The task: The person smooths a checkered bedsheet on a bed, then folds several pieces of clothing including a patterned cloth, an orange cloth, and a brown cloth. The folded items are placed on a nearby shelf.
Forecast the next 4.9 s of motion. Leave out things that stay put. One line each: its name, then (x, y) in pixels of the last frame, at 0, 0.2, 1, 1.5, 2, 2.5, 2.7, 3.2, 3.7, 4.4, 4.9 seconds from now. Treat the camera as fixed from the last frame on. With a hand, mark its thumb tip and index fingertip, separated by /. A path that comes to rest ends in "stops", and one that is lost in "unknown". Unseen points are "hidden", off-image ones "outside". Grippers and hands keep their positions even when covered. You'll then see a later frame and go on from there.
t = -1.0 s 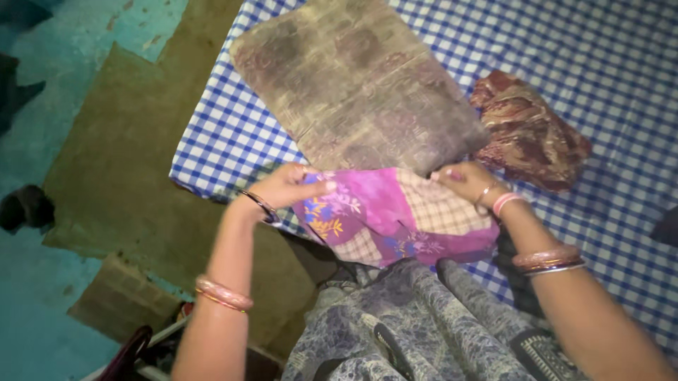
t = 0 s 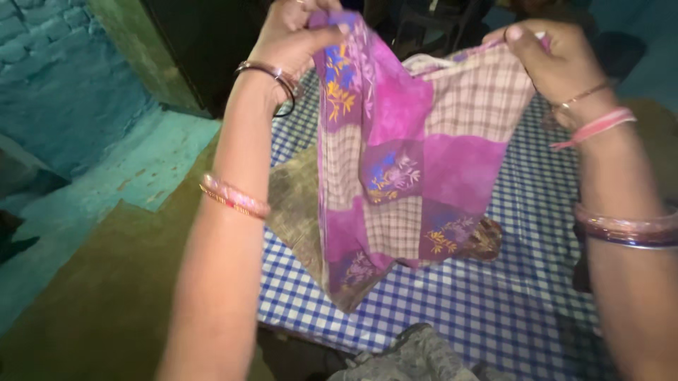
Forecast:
pink patchwork floral cloth: (408, 159) (397, 154) (562, 124) outside outside hidden hidden hidden hidden hidden hidden
left hand: (345, 32)/(331, 23) (369, 18)/(359, 2) (532, 96)/(543, 72) outside unknown
right hand: (509, 38)/(489, 51) (474, 39)/(462, 32) outside outside unknown

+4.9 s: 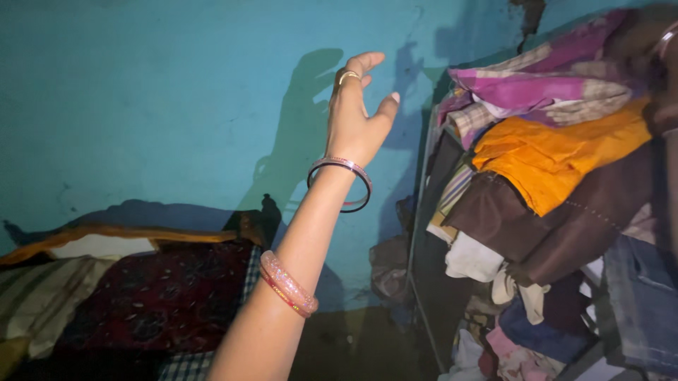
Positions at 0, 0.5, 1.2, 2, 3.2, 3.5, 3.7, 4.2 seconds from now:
left hand: (393, 98)/(378, 53) (301, 118)/(272, 81) (41, 306)/outside outside outside outside outside outside

